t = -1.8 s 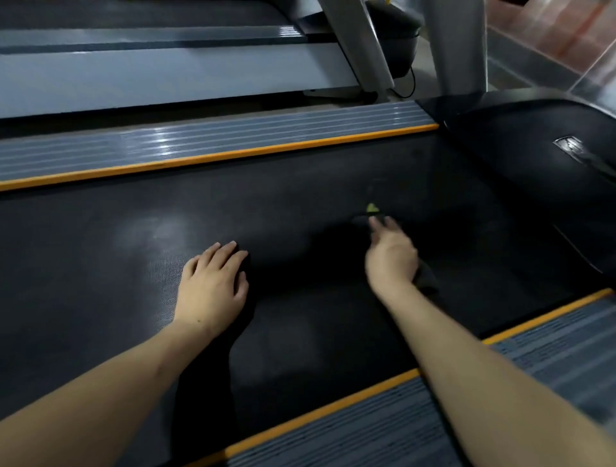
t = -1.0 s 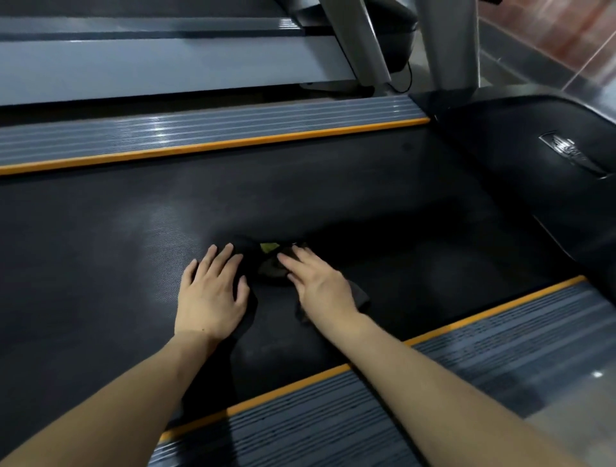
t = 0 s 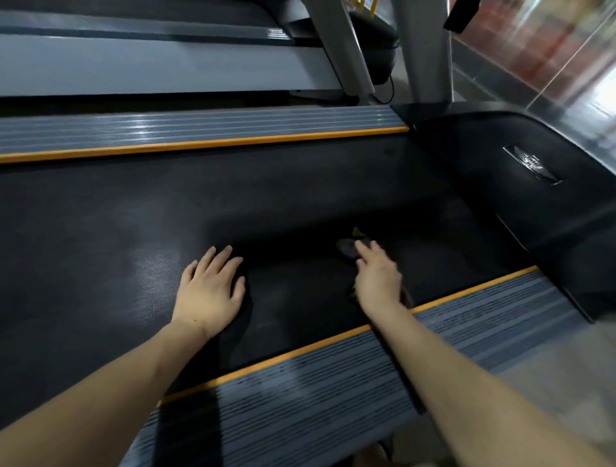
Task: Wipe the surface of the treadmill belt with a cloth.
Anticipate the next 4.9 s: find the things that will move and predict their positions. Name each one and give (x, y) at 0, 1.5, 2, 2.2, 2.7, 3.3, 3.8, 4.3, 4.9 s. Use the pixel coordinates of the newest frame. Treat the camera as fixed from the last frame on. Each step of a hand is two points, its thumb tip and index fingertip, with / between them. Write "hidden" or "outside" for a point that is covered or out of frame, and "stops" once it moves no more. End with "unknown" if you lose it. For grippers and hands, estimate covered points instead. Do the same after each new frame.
gray and green cleaning cloth: (371, 266) (352, 285) (326, 289) (283, 305) (268, 221) (258, 171) (160, 184) (135, 185) (149, 184)
left hand: (239, 278)/(237, 260) (226, 309)/(223, 288) (212, 321)/(212, 294) (207, 316)/(206, 289) (171, 243)/(172, 226) (112, 199)/(113, 188) (87, 205)/(82, 188) (74, 206)/(68, 188) (77, 206)/(70, 189)
right hand: (362, 261)/(358, 244) (344, 289)/(348, 268) (325, 284)/(326, 266) (274, 299)/(274, 280) (261, 211)/(262, 204) (247, 158)/(250, 150) (147, 174)/(142, 167) (118, 176)/(114, 170) (135, 171)/(130, 168)

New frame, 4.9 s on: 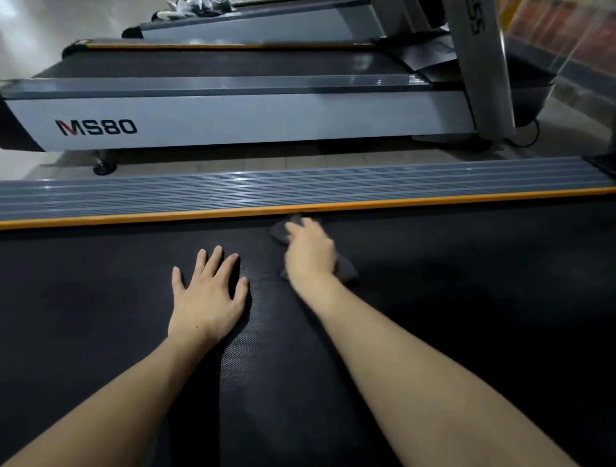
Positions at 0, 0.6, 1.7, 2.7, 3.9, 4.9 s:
gray and green cleaning cloth: (308, 250) (319, 259) (358, 267) (300, 241) (380, 324) (446, 338)
left hand: (243, 276)/(235, 253) (241, 276)/(233, 253) (239, 276)/(234, 254) (235, 275)/(233, 256) (238, 385)/(227, 347) (237, 385)/(225, 348)
right hand: (297, 236)/(290, 231) (306, 250)/(298, 237) (349, 270)/(345, 253) (282, 229)/(272, 222) (365, 309)/(364, 297) (433, 332)/(420, 301)

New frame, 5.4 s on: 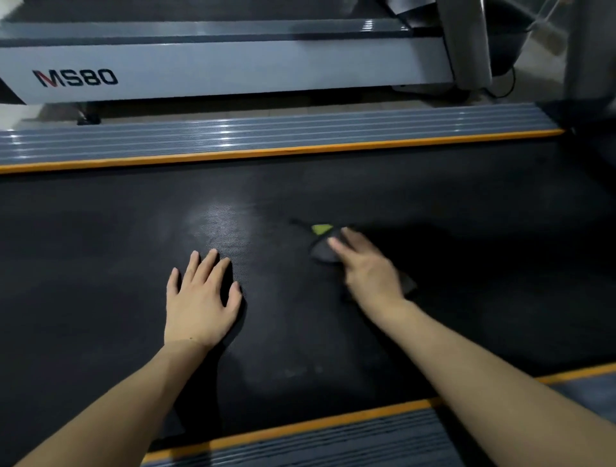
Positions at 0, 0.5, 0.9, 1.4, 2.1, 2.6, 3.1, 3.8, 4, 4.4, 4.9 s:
gray and green cleaning cloth: (352, 261) (315, 280) (339, 295) (298, 260) (327, 331) (352, 303) (397, 304) (312, 353) (426, 328) (320, 359) (356, 347)
left hand: (233, 284)/(223, 261) (236, 285)/(228, 263) (233, 283)/(227, 264) (229, 281)/(222, 259) (231, 282)/(226, 264) (254, 325)/(251, 302) (270, 361)/(266, 328) (234, 389)/(230, 352) (233, 388)/(229, 353) (232, 390)/(226, 356) (235, 383)/(228, 350)
right hand: (355, 264)/(337, 240) (312, 283)/(293, 261) (325, 295)/(317, 275) (286, 257)/(276, 246) (316, 335)/(300, 327) (341, 306)/(326, 292) (387, 298)/(373, 283) (306, 354)/(285, 332) (423, 326)/(410, 304) (316, 359)/(292, 337) (348, 348)/(332, 327)

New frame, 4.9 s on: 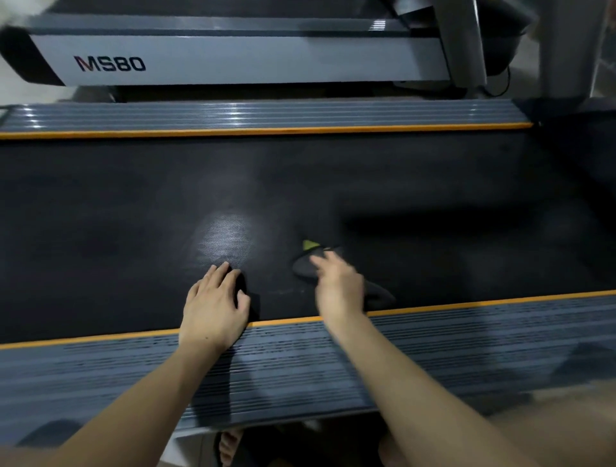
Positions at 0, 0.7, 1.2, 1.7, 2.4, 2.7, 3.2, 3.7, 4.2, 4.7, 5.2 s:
gray and green cleaning cloth: (332, 275) (310, 279) (296, 274) (259, 251) (253, 243) (264, 198) (274, 157) (283, 158) (232, 156) (184, 159) (235, 157)
left hand: (240, 291)/(236, 273) (239, 290)/(237, 272) (236, 286)/(235, 269) (191, 266)/(192, 250) (184, 241)/(191, 223) (183, 211)/(188, 196) (170, 174)/(175, 164) (149, 182)/(155, 167) stops
right hand: (326, 276)/(315, 261) (299, 283)/(290, 264) (288, 270)/(278, 256) (250, 242)/(247, 230) (247, 241)/(250, 223) (259, 193)/(263, 180) (269, 148)/(273, 138) (274, 149)/(276, 143) (227, 148)/(224, 139) (171, 157)/(163, 149) (228, 155)/(221, 146)

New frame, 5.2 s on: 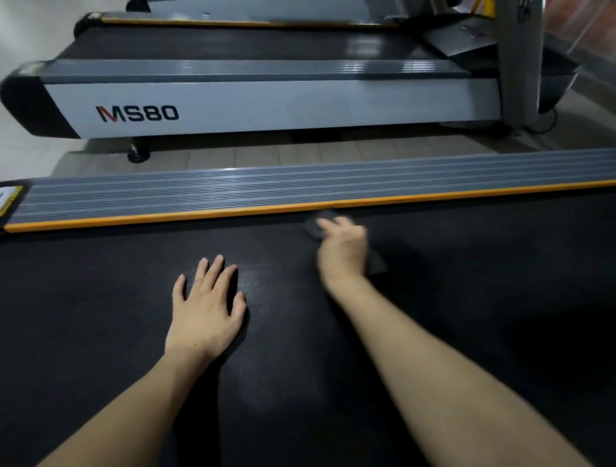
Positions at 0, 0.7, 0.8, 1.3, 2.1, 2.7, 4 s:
gray and green cleaning cloth: (340, 243) (386, 241) (383, 242) (390, 255) (339, 267) (332, 283) (299, 295)
right hand: (331, 240)/(319, 228) (367, 246)/(378, 221) (367, 241)/(377, 219) (380, 255)/(382, 234) (327, 267)/(330, 246) (318, 280)/(324, 255) (289, 299)/(287, 273)

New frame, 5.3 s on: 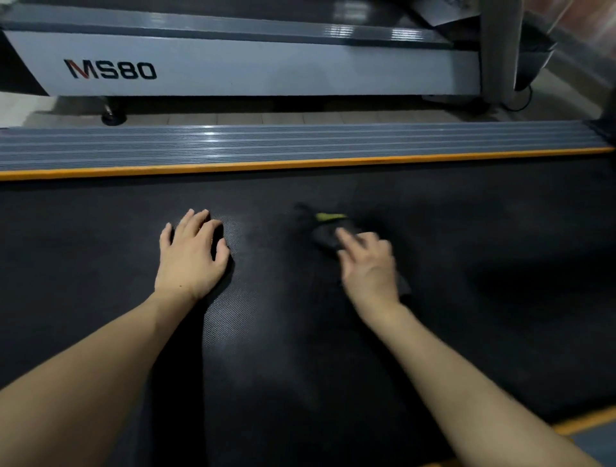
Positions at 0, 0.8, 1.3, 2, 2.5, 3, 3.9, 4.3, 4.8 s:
gray and green cleaning cloth: (355, 255) (368, 274) (409, 278) (349, 292) (383, 290) (290, 221) (283, 289) (298, 223) (327, 198)
left hand: (219, 241)/(216, 228) (214, 325)/(213, 295) (217, 326)/(214, 297) (216, 323)/(213, 299) (215, 325)/(212, 299) (212, 319)/(205, 290) (213, 321)/(206, 295) (229, 326)/(221, 294) (233, 327)/(225, 296)
right hand: (346, 254)/(345, 232) (352, 273)/(354, 253) (398, 273)/(403, 252) (332, 290)/(332, 267) (367, 291)/(368, 269) (280, 221)/(275, 207) (272, 296)/(258, 284) (287, 224)/(280, 212) (318, 197)/(312, 187)

